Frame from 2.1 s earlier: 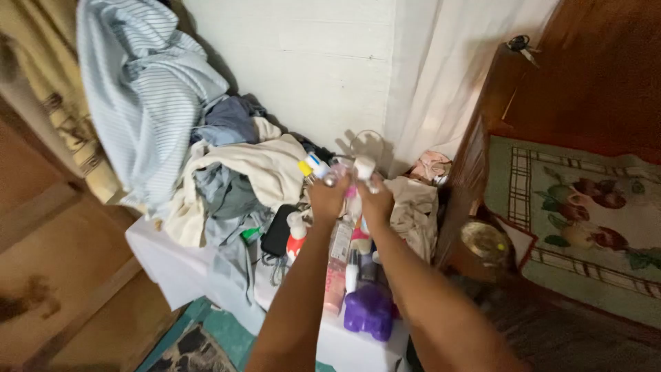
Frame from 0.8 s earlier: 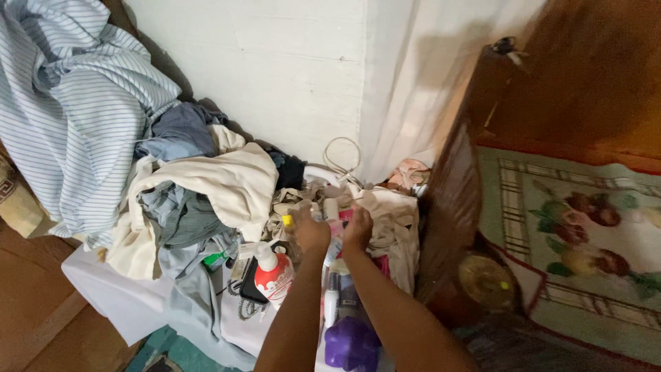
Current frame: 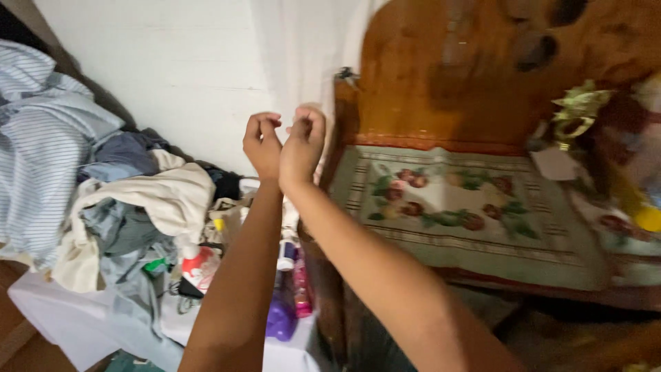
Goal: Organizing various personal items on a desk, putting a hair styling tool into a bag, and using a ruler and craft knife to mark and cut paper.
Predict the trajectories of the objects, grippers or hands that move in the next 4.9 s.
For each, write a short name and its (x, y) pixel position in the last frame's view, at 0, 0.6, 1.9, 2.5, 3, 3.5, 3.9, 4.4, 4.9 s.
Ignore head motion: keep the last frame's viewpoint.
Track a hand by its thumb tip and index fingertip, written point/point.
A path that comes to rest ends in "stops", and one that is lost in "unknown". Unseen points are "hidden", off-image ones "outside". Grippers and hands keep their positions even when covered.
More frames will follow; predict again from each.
gold star trophy: (574, 116) (574, 116) (574, 116) (574, 116) (574, 116) (574, 116) (574, 116) (574, 116) (564, 129)
small glass bottle with silver cap: (538, 136) (538, 136) (538, 136) (532, 138) (497, 139) (484, 140) (501, 155) (491, 150) (485, 138)
folded white paper: (555, 163) (555, 163) (555, 163) (555, 163) (555, 163) (555, 163) (525, 182) (518, 165) (515, 151)
left hand: (265, 120)/(276, 118) (410, 195)/(405, 188) (410, 169)/(413, 161) (431, 170)/(433, 149) (507, 154)/(506, 155) (505, 150)/(511, 155) (511, 169)/(524, 172) (505, 156)/(517, 160) (501, 146)/(511, 151)
right hand: (298, 117)/(297, 111) (439, 178)/(430, 175) (476, 169)/(469, 159) (513, 157)/(530, 136) (512, 139)/(504, 133) (572, 150)/(558, 144) (537, 173)/(532, 151) (552, 144)/(549, 137) (578, 145)/(592, 138)

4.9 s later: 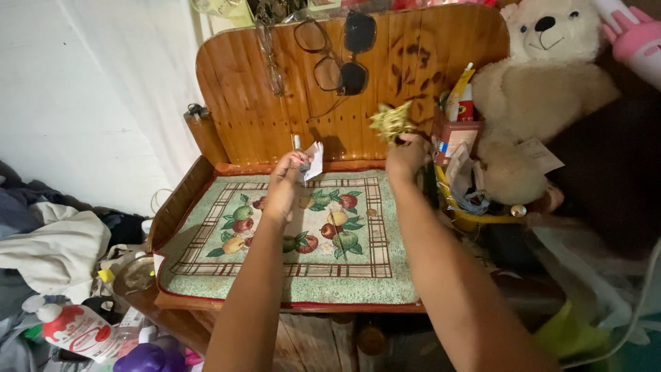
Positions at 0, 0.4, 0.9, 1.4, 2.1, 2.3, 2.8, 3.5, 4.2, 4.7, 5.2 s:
gold star trophy: (397, 130) (361, 130) (319, 119) (297, 169) (282, 172) (284, 168) (288, 166) (232, 172) (36, 205) outside outside
small glass bottle with silver cap: (299, 152) (308, 148) (273, 143) (288, 147) (268, 141) (271, 139) (277, 139) (216, 165) outside outside outside
folded white paper: (313, 161) (324, 162) (288, 147) (304, 157) (290, 151) (293, 151) (300, 151) (246, 163) outside outside outside
brown box holding a yellow sachet: (458, 132) (458, 132) (458, 132) (458, 132) (458, 132) (458, 132) (458, 132) (455, 128) (245, 149) (58, 329) outside
thin stick: (340, 239) (340, 239) (340, 239) (340, 239) (342, 226) (369, 149) hidden hidden hidden hidden hidden
left hand: (298, 159)/(308, 161) (309, 159)/(319, 157) (268, 150)/(278, 145) (294, 156)/(303, 153) (285, 153)/(288, 147) (288, 154)/(291, 149) (293, 154)/(296, 149) (248, 172)/(249, 164) outside outside outside
right hand: (394, 144)/(405, 136) (369, 142)/(367, 135) (336, 132)/(331, 127) (323, 154)/(313, 159) (330, 211)/(337, 212) (366, 136)/(367, 144) (474, 94)/(475, 95) (472, 130)/(471, 122) (244, 159)/(250, 147) (30, 364)/(47, 353) outside

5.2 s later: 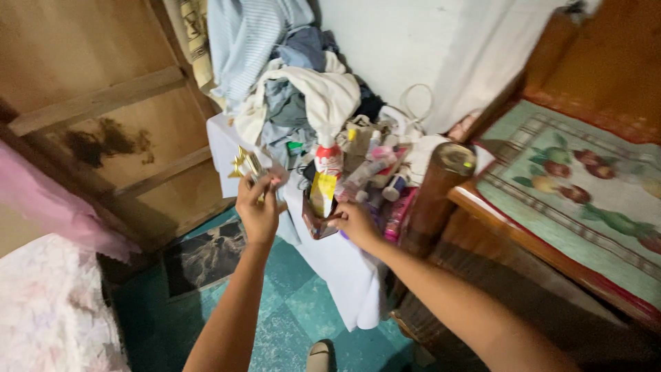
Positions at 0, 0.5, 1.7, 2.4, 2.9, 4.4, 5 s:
gold star trophy: (246, 167) (233, 180) (261, 172) (265, 176) (270, 178) (321, 203) (326, 200)
small glass bottle with silver cap: (255, 172) (241, 179) (266, 171) (271, 174) (274, 176) (288, 191) (305, 204)
folded white paper: (272, 174) (253, 178) (274, 168) (279, 173) (283, 174) (297, 197) (312, 212)
brown box holding a yellow sachet: (321, 213) (309, 185) (296, 170) (315, 169) (313, 167) (299, 164) (299, 164)
left hand: (272, 185)/(273, 177) (255, 193)/(256, 187) (278, 182)/(278, 178) (281, 184)/(282, 181) (285, 185)/(287, 182) (295, 196)/(298, 194) (312, 210)/(315, 212)
right hand: (331, 224)/(336, 219) (320, 197)/(317, 192) (301, 185)/(306, 180) (329, 184)/(326, 181) (330, 182)/(326, 170) (324, 203)/(324, 202) (335, 201)/(335, 201)

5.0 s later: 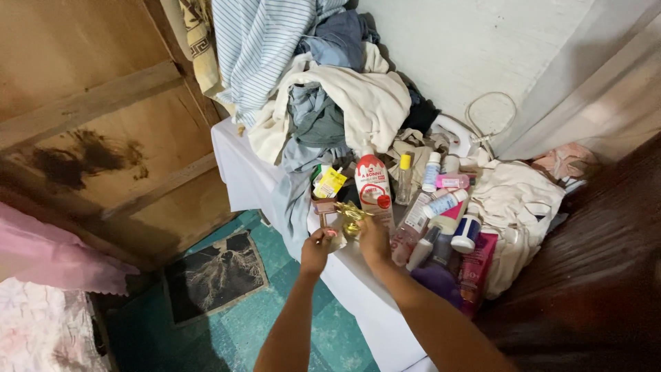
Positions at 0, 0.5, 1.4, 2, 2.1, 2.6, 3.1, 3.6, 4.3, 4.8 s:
small glass bottle with silver cap: (323, 224) (293, 191) (312, 173) hidden hidden hidden hidden hidden hidden hidden
folded white paper: (335, 237) (289, 195) (297, 168) (294, 171) (294, 171) (294, 171) (294, 171) hidden hidden hidden
left hand: (334, 232)/(336, 234) (307, 197)/(306, 193) (320, 183)/(323, 172) (311, 164)/(317, 156) (338, 152)/(343, 146) (615, 106)/(626, 120) outside outside outside outside
right hand: (364, 223)/(363, 222) (357, 225)/(362, 214) (361, 217)/(358, 209) (380, 189)/(383, 177) (388, 185)/(388, 172) (593, 191)/(652, 159) outside outside outside outside

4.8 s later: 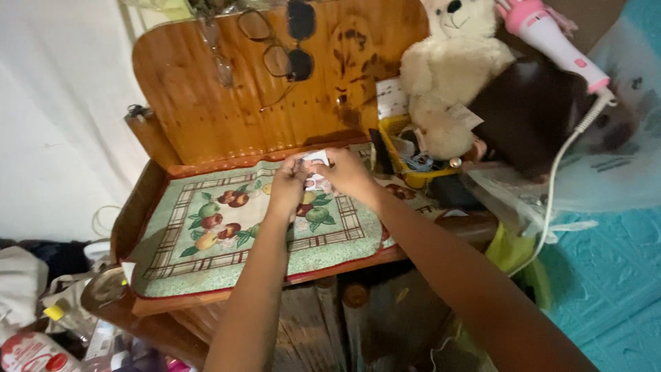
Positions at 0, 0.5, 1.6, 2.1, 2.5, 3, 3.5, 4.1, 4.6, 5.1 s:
small white hair clip: (315, 160) (320, 172) hidden hidden (405, 154) hidden hidden hidden hidden hidden
clear earring case with white insert: (391, 99) (391, 99) (391, 99) (391, 99) (391, 99) (391, 99) (391, 99) (382, 94) (351, 76) (262, 90)
left hand: (308, 163)/(311, 157) (306, 163)/(311, 158) (303, 164)/(306, 155) (310, 164)/(312, 158) (307, 159)/(311, 155) (307, 162)/(312, 157) (299, 157)/(302, 151) (296, 160)/(300, 153) (297, 160)/(300, 152) (246, 140)/(233, 144)
right hand: (313, 164)/(314, 157) (329, 166)/(315, 163) (393, 153)/(396, 144) (400, 146)/(406, 144) (400, 153)/(414, 149) (405, 151)/(415, 153) (388, 96)/(385, 84) (394, 93)/(378, 71) (366, 58)/(362, 43) (288, 66)/(298, 62)

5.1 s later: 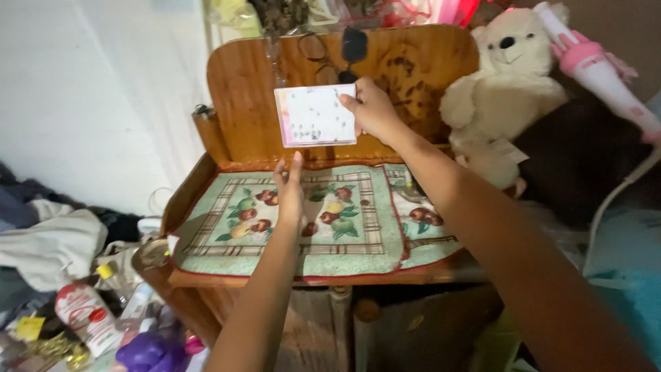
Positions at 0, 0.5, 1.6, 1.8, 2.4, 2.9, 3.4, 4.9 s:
clear earring case with white insert: (316, 116) (151, 163) (119, 274) (135, 251) (135, 251) (135, 251) hidden hidden
frosted plastic zip bag: (635, 222) (635, 222) (635, 222) (635, 222) (635, 222) (635, 222) (635, 222) outside
left hand: (296, 157)/(284, 160) (115, 185)/(121, 176) outside/(9, 345) (9, 344)/(22, 335) (39, 290)/(45, 289) (94, 176)/(98, 171) (313, 115)/(327, 127) (548, 176)/(556, 138)
right hand: (342, 97)/(351, 95) (186, 139)/(190, 147) (133, 292)/(144, 281) (139, 278)/(156, 268) (109, 260)/(112, 261) (184, 159)/(187, 146) (355, 166)/(358, 154) outside

